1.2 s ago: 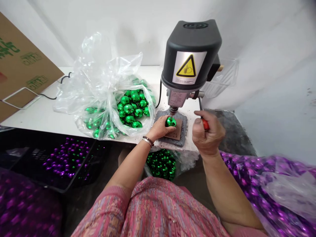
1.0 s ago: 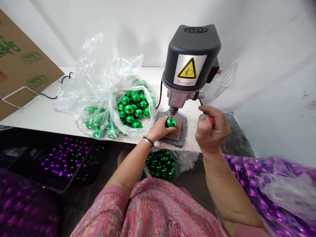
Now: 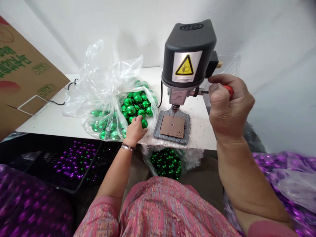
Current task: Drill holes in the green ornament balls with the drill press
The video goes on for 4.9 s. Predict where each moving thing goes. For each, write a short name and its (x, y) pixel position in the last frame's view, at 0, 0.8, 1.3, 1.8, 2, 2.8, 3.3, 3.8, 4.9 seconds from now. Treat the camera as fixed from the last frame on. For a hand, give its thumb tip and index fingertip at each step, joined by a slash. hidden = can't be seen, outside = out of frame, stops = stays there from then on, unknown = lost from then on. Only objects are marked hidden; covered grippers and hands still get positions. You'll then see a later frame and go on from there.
drill press feed lever with red knob: (227, 91) (225, 91) (236, 54) (235, 49) (235, 49) (212, 111) (210, 116) (235, 75) (244, 70)
green ornament ball: (143, 123) (170, 127) (169, 121) (172, 121) (174, 121) (173, 121) (173, 121) (172, 122) hidden
left hand: (146, 128)/(143, 118) (173, 132)/(169, 120) (169, 121)/(168, 117) (174, 124)/(170, 114) (176, 125)/(172, 114) (175, 126)/(173, 115) (175, 126)/(174, 115) (175, 127)/(172, 117) (159, 137)/(159, 132)
right hand: (213, 87)/(206, 80) (212, 84)/(206, 80) (218, 46)/(227, 62) (219, 39)/(230, 57) (218, 41)/(233, 58) (204, 108)/(201, 108) (201, 112)/(199, 110) (218, 73)/(214, 83) (222, 66)/(220, 76)

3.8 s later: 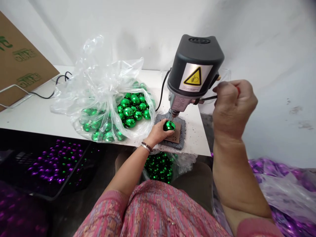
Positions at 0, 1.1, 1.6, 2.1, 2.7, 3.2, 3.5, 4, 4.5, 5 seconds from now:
drill press feed lever with red knob: (237, 91) (245, 87) hidden hidden (242, 89) (241, 90) (241, 92) (241, 93) (236, 102) (222, 121)
green ornament ball: hidden hidden (139, 116) (141, 116) (160, 129) (165, 125) (168, 126) (172, 126) stops
left hand: (173, 131)/(170, 121) (155, 141)/(155, 135) (137, 116)/(140, 111) (145, 120)/(138, 108) (159, 126)/(158, 119) (169, 131)/(165, 119) (168, 131)/(169, 118) (174, 130)/(172, 119) (176, 132)/(172, 122) (175, 132)/(173, 122)
right hand: (222, 87)/(217, 95) (225, 80)/(222, 89) unknown

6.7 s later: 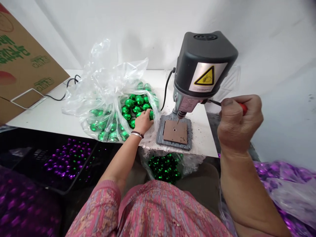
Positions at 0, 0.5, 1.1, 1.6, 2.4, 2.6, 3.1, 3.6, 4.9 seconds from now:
drill press feed lever with red knob: (242, 108) (240, 108) (240, 107) (239, 108) (227, 122) (224, 124) (233, 119) (241, 111) (238, 112)
green ornament ball: (150, 115) (162, 128) (170, 126) (177, 126) (176, 126) (177, 127) (177, 127) (176, 146) hidden
green ornament ball: (133, 124) (133, 124) (133, 124) (133, 124) (133, 124) (133, 124) (133, 124) (133, 124) (168, 128)
left hand: (152, 120)/(151, 110) (162, 130)/(159, 121) (172, 131)/(170, 121) (178, 132)/(178, 120) (178, 133)/(178, 119) (179, 133)/(178, 120) (178, 134)/(179, 121) (161, 132)/(163, 125) (170, 129)/(167, 123)
right hand: (226, 101)/(227, 107) (227, 99)/(228, 107) (226, 98)/(225, 106) (227, 97)/(224, 106) (217, 116)/(215, 119) (215, 118)/(213, 120) (222, 112)/(219, 116) (224, 104)/(226, 108) (225, 103)/(225, 111)

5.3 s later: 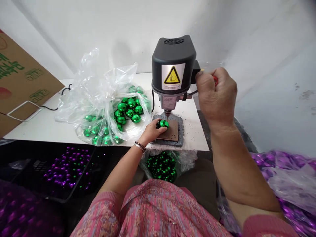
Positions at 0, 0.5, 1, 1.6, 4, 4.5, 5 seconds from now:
drill press feed lever with red knob: (214, 80) (215, 81) (203, 113) (200, 119) (207, 66) (206, 65) (206, 107)
green ornament ball: (136, 118) (136, 118) (136, 118) (136, 118) (161, 125) (167, 125) (168, 125)
right hand: (199, 72)/(206, 86) (198, 73)/(206, 86) (192, 108)/(195, 111) (191, 115)/(192, 114) (202, 54)/(199, 69) (201, 53)/(200, 67) (195, 101)/(200, 105)

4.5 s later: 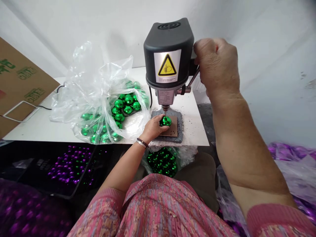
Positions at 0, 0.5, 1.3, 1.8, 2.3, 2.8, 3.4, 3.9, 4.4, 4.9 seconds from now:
drill press feed lever with red knob: (205, 54) (205, 102) (199, 114) (214, 80) (213, 83) (211, 86) (216, 58) (215, 49) (215, 68) (202, 109)
green ornament ball: (119, 118) (119, 118) (119, 118) (119, 118) (119, 118) (123, 118) (157, 121) (164, 121) stops
left hand: (167, 127)/(165, 115) (169, 127)/(165, 115) (168, 127)/(165, 115) (166, 131)/(164, 118) (131, 123)/(133, 116) (125, 124)/(125, 115) (158, 123)/(158, 116) (166, 125)/(163, 115) (169, 128)/(165, 115) (169, 127)/(166, 115)
right hand: (200, 40)/(198, 58) (193, 95)/(199, 100) (190, 110)/(191, 109) (198, 78)/(202, 85) unknown

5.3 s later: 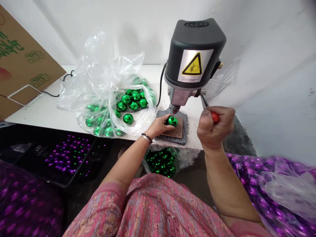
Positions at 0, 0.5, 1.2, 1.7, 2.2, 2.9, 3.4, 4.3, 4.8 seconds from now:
drill press feed lever with red knob: (214, 117) (217, 114) (232, 95) (233, 88) (240, 74) (237, 79) (226, 101) (214, 118) (237, 86)
green ornament ball: (172, 122) (171, 122) (168, 162) hidden hidden hidden hidden hidden hidden
green ornament ball: (128, 118) (128, 118) (128, 118) (157, 117) (168, 119) (172, 121) (172, 121) (172, 122) (169, 126)
left hand: (174, 128)/(172, 115) (174, 128)/(172, 115) (132, 119)/(127, 114) (156, 117)/(156, 109) (170, 121)/(168, 112) (172, 127)/(171, 114) (173, 128)/(172, 115) (173, 128)/(171, 115) (170, 134)/(171, 120)
right hand: (206, 112)/(206, 111) (210, 108)/(210, 110) (217, 90)/(222, 93) (219, 82)/(225, 90) (223, 66)/(231, 77) (220, 71)/(231, 82) (213, 94)/(216, 100) (203, 115)/(203, 113) (224, 78)/(225, 88)

